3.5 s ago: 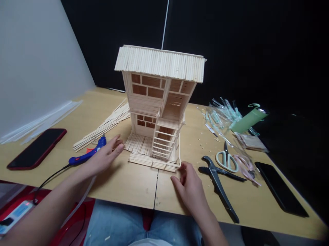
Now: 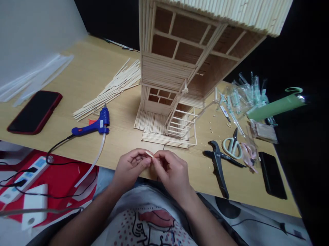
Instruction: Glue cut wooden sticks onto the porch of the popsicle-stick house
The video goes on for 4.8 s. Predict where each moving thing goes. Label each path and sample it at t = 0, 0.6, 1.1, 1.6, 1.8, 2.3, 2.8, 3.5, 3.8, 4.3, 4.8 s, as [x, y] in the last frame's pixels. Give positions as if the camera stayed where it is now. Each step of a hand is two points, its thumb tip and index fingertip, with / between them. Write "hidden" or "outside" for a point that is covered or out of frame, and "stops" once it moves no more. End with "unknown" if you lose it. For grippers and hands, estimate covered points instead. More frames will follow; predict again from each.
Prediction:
short wooden stick piece: [150, 154] [133, 117] hidden hidden hidden hidden hidden hidden hidden hidden [83, 98]
left hand: [152, 159]/[151, 156] [137, 118]/[135, 123] [138, 110]/[133, 116] [140, 111]/[134, 115] [140, 111]/[134, 115] [140, 111]/[134, 116] [139, 110]/[134, 116] [140, 110]/[135, 116] [139, 110]/[135, 116] [130, 107]/[129, 113] [83, 99]/[77, 102]
right hand: [155, 159]/[153, 160] [164, 152]/[161, 151] [165, 157]/[161, 157] [165, 157]/[159, 158] [164, 157]/[159, 158] [164, 158]/[159, 159] [164, 157]/[160, 158] [164, 157]/[160, 158] [164, 157]/[159, 158] [162, 159]/[158, 158] [161, 159]/[157, 157]

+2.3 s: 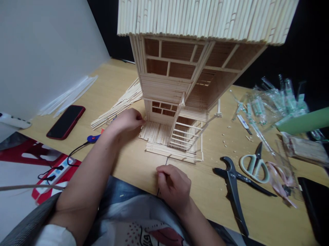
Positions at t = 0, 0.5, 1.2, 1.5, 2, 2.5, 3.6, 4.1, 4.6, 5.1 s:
short wooden stick piece: hidden hidden hidden hidden hidden [101, 111] [85, 110] stops
long wooden stick: hidden hidden hidden hidden hidden hidden hidden [91, 184] [158, 207] [167, 164]
left hand: [145, 122]/[140, 126] [145, 121]/[140, 126] [146, 121]/[141, 127] [145, 121]/[141, 126] [136, 119]/[135, 124] [99, 111]/[95, 115] [83, 126]/[84, 126] [53, 195]/[81, 187] [101, 215]/[118, 192] [149, 183]/[153, 186]
right hand: [162, 172]/[156, 173] [162, 172]/[157, 173] [163, 172]/[157, 173] [163, 172]/[157, 172] [161, 173]/[156, 172] [160, 173]/[156, 171] [160, 171]/[156, 169] [140, 179]/[137, 165] [140, 197]/[135, 197] [151, 177]/[149, 183]

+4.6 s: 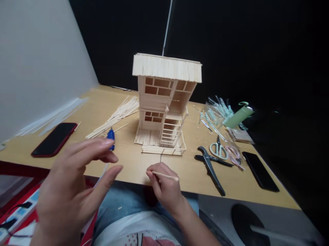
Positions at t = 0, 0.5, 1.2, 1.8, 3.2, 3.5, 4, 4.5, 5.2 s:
long wooden stick: [164, 176] [164, 153] [161, 163] [146, 171] [136, 148] stops
left hand: [124, 189]/[134, 171] [152, 170]/[156, 173] [152, 168]/[155, 169] [142, 150]/[140, 159] [140, 140]/[136, 141] stops
right hand: [150, 173]/[146, 176] [154, 162]/[153, 169] [157, 162]/[154, 166] [146, 173]/[136, 169] [131, 161]/[131, 172] stops

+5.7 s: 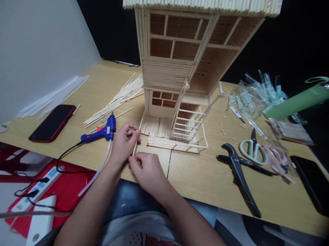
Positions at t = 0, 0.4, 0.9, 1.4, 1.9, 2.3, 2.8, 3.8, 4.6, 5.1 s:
black cutting pliers: [235, 165] [235, 165] [235, 165] [235, 165] [235, 165] [235, 165] [235, 165] [235, 165] [236, 164] [239, 173]
long wooden stick: [137, 141] [137, 141] [137, 141] [137, 142] [137, 142] [137, 142] [137, 143] [136, 144] [136, 158] [153, 172]
left hand: [141, 130]/[138, 131] [141, 130]/[138, 131] [142, 130]/[139, 131] [142, 130]/[139, 131] [142, 131]/[139, 132] [142, 131]/[139, 132] [143, 131]/[138, 132] [143, 131]/[140, 133] [140, 152]/[137, 153] [157, 166]/[154, 168]
right hand: [131, 159]/[133, 171] [131, 159]/[136, 171] [130, 161]/[134, 170] [130, 162]/[134, 171] [130, 162]/[135, 171] [130, 162]/[135, 170] [130, 163]/[135, 171] [131, 163]/[134, 172] [239, 177]/[257, 159] [246, 193]/[248, 177]

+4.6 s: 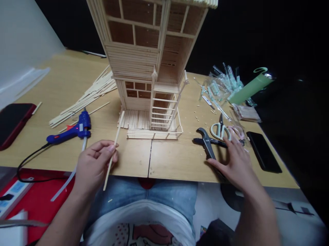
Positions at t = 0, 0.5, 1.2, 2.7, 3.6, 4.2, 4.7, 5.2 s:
black cutting pliers: [208, 145] [210, 152] [166, 179] [158, 182] [156, 182] [154, 184] [200, 135] [203, 130]
long wooden stick: [113, 152] [131, 162] [150, 163] [149, 170] [146, 173] [143, 173] [148, 151] [149, 151]
left hand: [117, 145]/[115, 146] [135, 155]/[133, 158] [149, 167]/[150, 167] [147, 169]/[144, 176] [144, 173]/[139, 179] [137, 175]/[133, 179] [146, 154]/[146, 153] [147, 154]/[148, 151]
right hand: [209, 154]/[222, 137] [215, 166]/[217, 154] [164, 200]/[160, 191] [158, 199]/[156, 196] [151, 196]/[153, 201] [145, 201]/[149, 207] [197, 144]/[211, 132] [195, 133]/[208, 124]

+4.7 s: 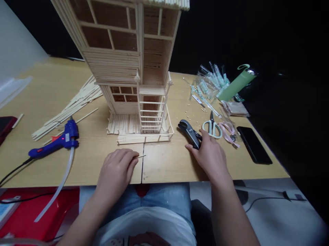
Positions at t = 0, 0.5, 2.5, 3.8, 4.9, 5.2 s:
blue hot glue gun: [63, 141] [63, 141] [63, 141] [63, 141] [16, 123] [27, 144]
long wooden stick: [139, 156] [141, 156] hidden [121, 166] stops
medium wooden stick piece: hidden hidden hidden [127, 167] [149, 161] [127, 165]
long wooden stick: [78, 122] [78, 122] [78, 122] [78, 122] [35, 105] [54, 121]
right hand: [190, 144]/[202, 130] [187, 133]/[198, 123] unknown

